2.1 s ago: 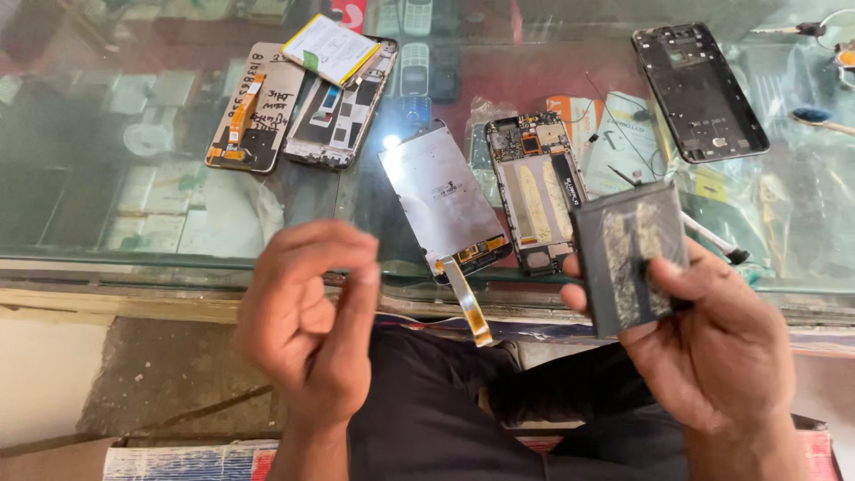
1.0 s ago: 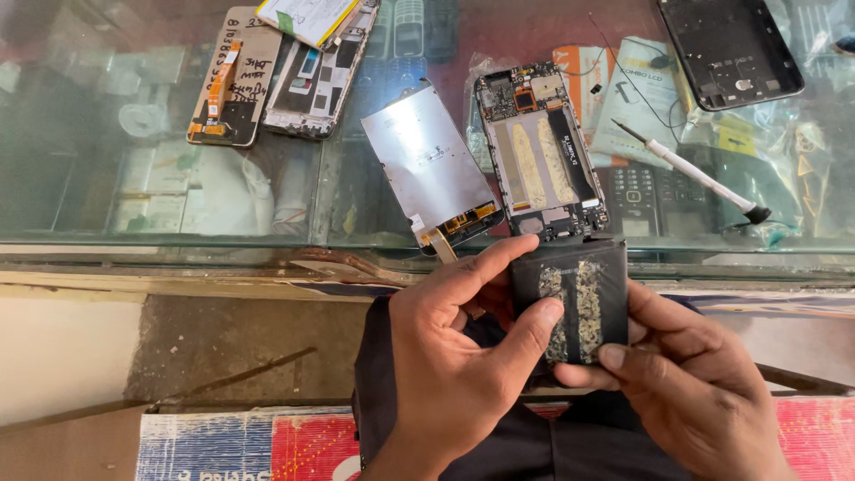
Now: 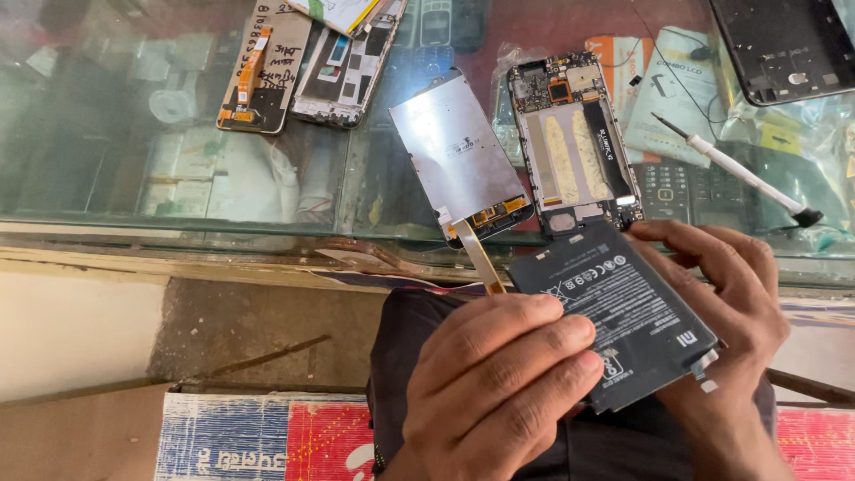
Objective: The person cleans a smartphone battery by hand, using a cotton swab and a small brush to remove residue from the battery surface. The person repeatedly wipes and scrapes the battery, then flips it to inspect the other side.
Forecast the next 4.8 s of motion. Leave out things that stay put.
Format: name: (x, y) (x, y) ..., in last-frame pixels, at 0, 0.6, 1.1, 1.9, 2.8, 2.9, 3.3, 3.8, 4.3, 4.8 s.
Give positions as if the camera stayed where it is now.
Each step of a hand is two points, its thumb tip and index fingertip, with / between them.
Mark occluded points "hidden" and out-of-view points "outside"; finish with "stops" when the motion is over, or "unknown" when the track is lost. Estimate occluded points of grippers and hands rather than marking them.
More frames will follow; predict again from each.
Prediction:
black phone battery with adhesive residue: (612, 315) (589, 303) (615, 255) (573, 46) (567, 47) (571, 58) (587, 57) (578, 65) (570, 72) (567, 54)
cream cleaning toothbrush: outside outside outside outside (584, 114) (574, 130) (576, 133) (620, 150) (609, 230) outside
open phone chassis with circuit board: (573, 147) (549, 87) outside stops
left hand: (587, 355)/(588, 349) (574, 358)/(572, 355) (602, 299)/(589, 225) outside outside/(629, 12) outside/(629, 20) outside/(639, 26) outside/(635, 20) outside/(627, 24) outside
right hand: (618, 303)/(633, 247) (567, 211)/(576, 177) (617, 265)/(624, 239) (808, 198)/(821, 166) (598, 204)/(601, 163) (589, 215)/(596, 169) (585, 187)/(589, 138) (620, 176)/(617, 128) (618, 228)/(613, 181) outside

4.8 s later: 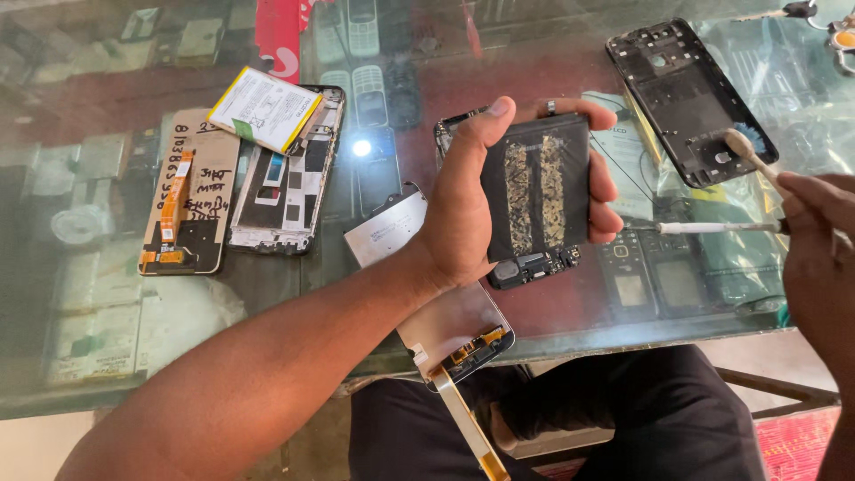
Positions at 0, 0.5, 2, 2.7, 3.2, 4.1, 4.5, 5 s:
black phone battery with adhesive residue: (534, 187) (530, 184) (628, 331) (622, 327) (620, 321) stops
white precision screwdriver: (708, 227) (712, 242) (742, 281) (734, 284) (738, 301) (742, 293) (737, 284) (736, 281)
left hand: (503, 102)/(599, 132) (533, 145)/(556, 107) (634, 382)/(611, 328) (621, 375)/(605, 338) (618, 366)/(605, 334) stops
right hand: (796, 208)/(792, 191) (731, 249)/(744, 253) (740, 285)/(736, 264) (719, 289)/(719, 273) (717, 293)/(722, 277) (717, 288)/(721, 275) (710, 286)/(714, 270) (716, 284)/(719, 265)

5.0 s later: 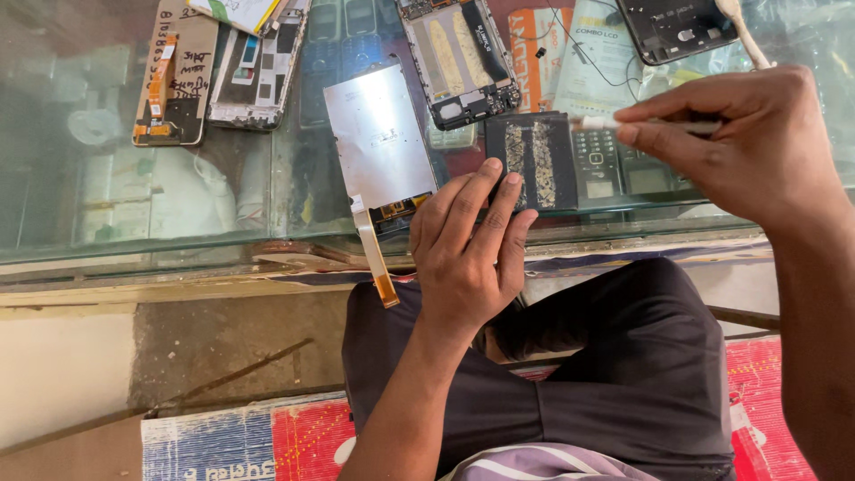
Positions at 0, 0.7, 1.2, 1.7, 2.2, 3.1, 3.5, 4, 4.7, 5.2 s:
white precision screwdriver: (649, 126) (646, 141) (649, 125) (646, 139) (646, 136) (653, 129) (647, 136) (655, 130) (667, 141) (661, 139)
left hand: (531, 211)/(516, 175) (533, 210)/(516, 175) (533, 208)/(516, 172) (532, 208)/(517, 173) (533, 207)/(519, 173) (535, 209)/(520, 173) (536, 208)/(519, 174) (538, 212)/(520, 178) (486, 287)/(468, 256) (522, 220)/(510, 187)
right hand: (628, 128)/(634, 112) (623, 136)/(629, 120) (626, 130)/(635, 116) (624, 129)/(631, 110) (624, 142)/(631, 124) (631, 135)/(639, 120) (626, 137)/(633, 122) (630, 135)/(639, 119) (639, 131)/(648, 117) (643, 138)/(650, 125)

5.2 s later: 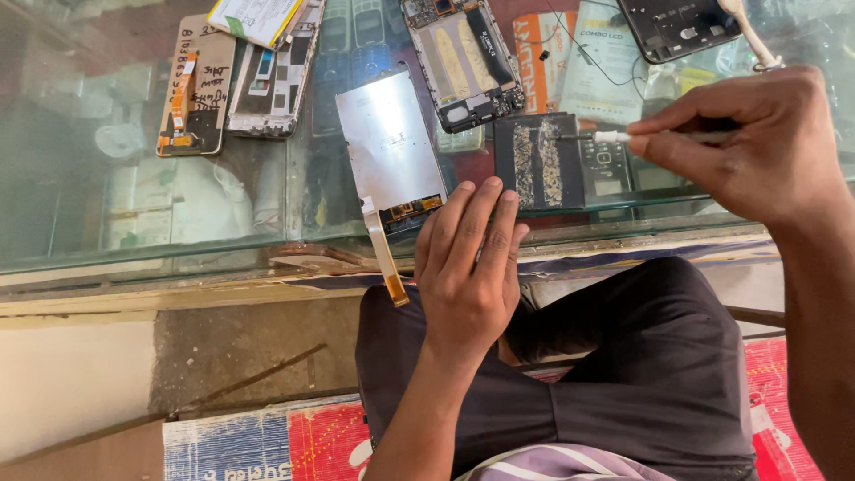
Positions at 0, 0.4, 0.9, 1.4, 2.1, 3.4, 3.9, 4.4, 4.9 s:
white precision screwdriver: (661, 138) (659, 137) (659, 166) (668, 136) (656, 154) (636, 153) (634, 137) (639, 154) (633, 157)
right hand: (642, 138)/(650, 125) (639, 145)/(644, 130) (641, 159)/(643, 144) (649, 145)/(658, 132) (634, 164)/(640, 150) (613, 151)/(613, 133) (618, 152)/(622, 139) (611, 161)/(616, 141) (610, 155)/(612, 141)

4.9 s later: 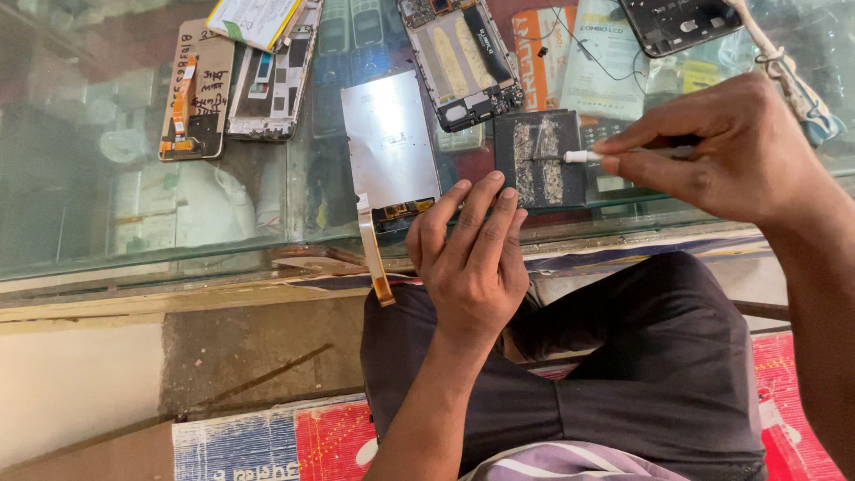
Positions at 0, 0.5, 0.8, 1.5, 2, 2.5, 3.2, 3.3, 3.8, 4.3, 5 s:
white precision screwdriver: (632, 154) (638, 127) (636, 138) (632, 134) (629, 138) (630, 149) (628, 149) (625, 137) stops
right hand: (608, 152)/(610, 137) (614, 137)/(619, 121) (615, 140)/(619, 123) (613, 140)/(617, 123) (608, 145)/(608, 129) (604, 147)/(608, 131) (606, 151)/(606, 134) (607, 141)/(611, 123) (605, 146)/(610, 124) (600, 149)/(601, 128) (603, 146)/(606, 132)

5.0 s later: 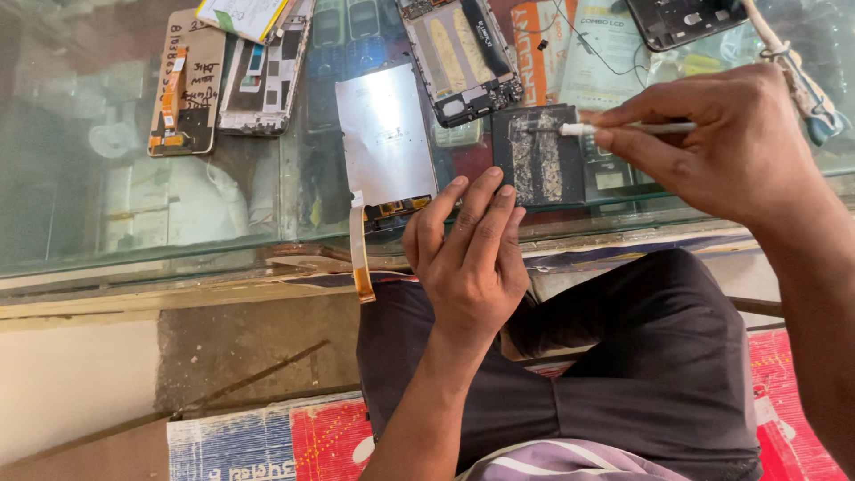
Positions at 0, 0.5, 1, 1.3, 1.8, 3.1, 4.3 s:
white precision screwdriver: (628, 128) (638, 140) (640, 138) (638, 133) (642, 144) (647, 132) (641, 135)

